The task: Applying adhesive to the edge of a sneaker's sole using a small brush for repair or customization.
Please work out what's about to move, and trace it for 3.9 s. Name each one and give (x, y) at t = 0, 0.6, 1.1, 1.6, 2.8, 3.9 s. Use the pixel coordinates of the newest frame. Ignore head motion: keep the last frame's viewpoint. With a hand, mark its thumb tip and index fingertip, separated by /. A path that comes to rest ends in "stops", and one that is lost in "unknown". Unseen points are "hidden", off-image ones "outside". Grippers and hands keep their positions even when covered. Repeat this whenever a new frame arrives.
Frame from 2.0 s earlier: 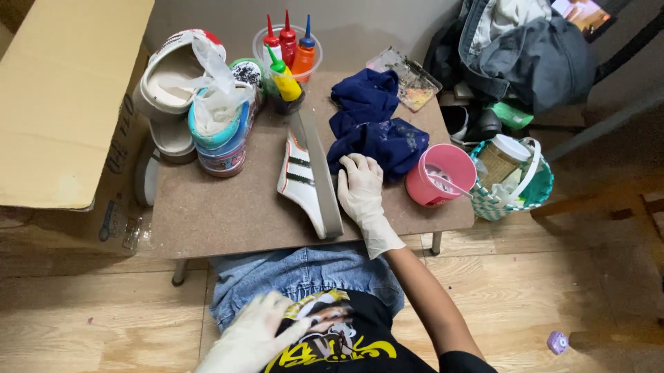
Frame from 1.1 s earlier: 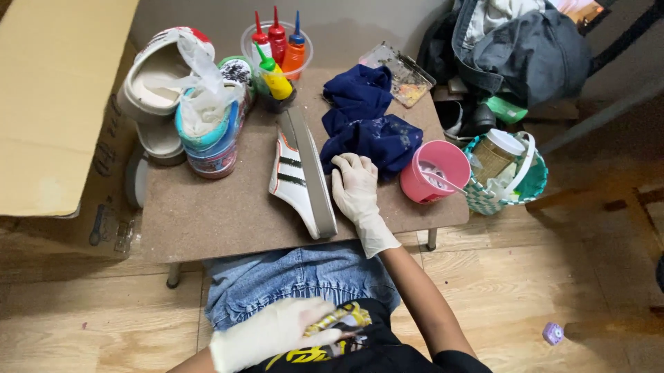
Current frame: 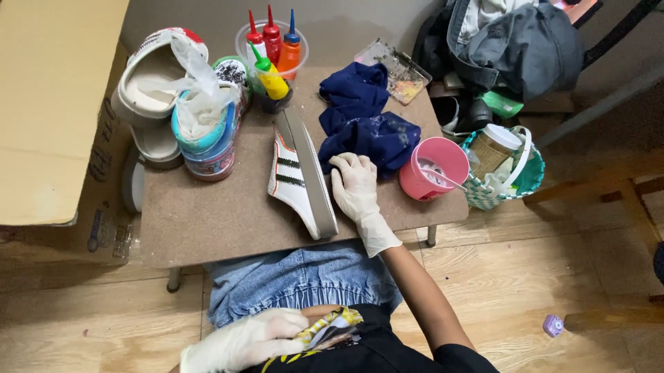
left hand: (309, 346)/(339, 349) (365, 336)/(358, 332) (365, 346)/(384, 343) (335, 333)/(371, 326) (341, 336)/(366, 336) (303, 322)/(304, 330)

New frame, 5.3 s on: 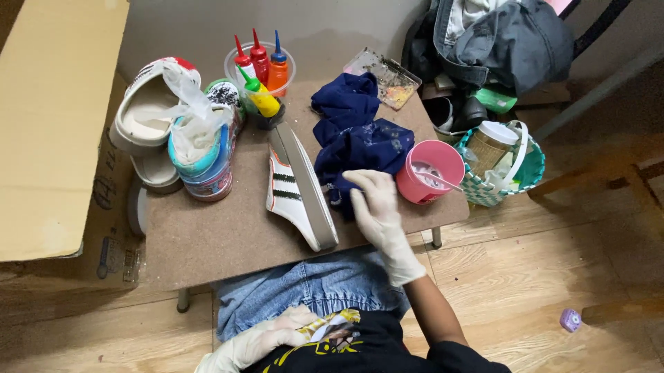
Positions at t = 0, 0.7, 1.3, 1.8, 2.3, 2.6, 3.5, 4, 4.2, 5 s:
small thin adhesive brush: (440, 180) (440, 180) (434, 170) (426, 159) (426, 156) (427, 157) (434, 174) stops
left hand: (303, 339)/(297, 350) (306, 334)/(320, 341) (316, 342)/(318, 334) unknown
right hand: (355, 190)/(346, 176) (469, 191)/(471, 180) (457, 177)/(449, 172) (446, 150)/(445, 142) (455, 152)/(452, 146) (454, 153)/(455, 159) (438, 166)/(455, 159) (439, 177)/(457, 164) (433, 176)/(458, 167) (449, 177)/(459, 169)

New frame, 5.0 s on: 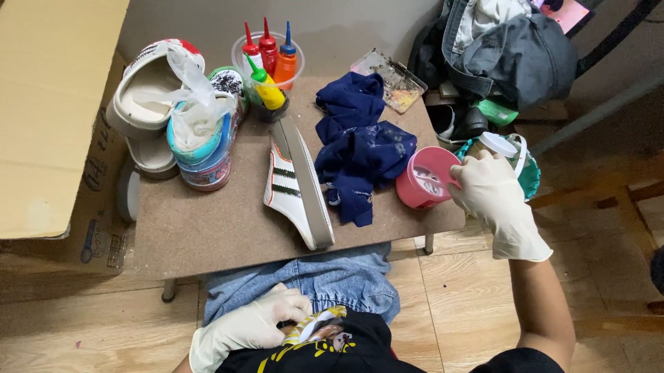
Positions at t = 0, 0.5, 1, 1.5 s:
left hand: (284, 334)/(299, 336) (293, 330)/(308, 330) stops
right hand: (448, 185)/(459, 179) (465, 182)/(466, 178) (475, 175)/(469, 175) (470, 178)/(471, 184)

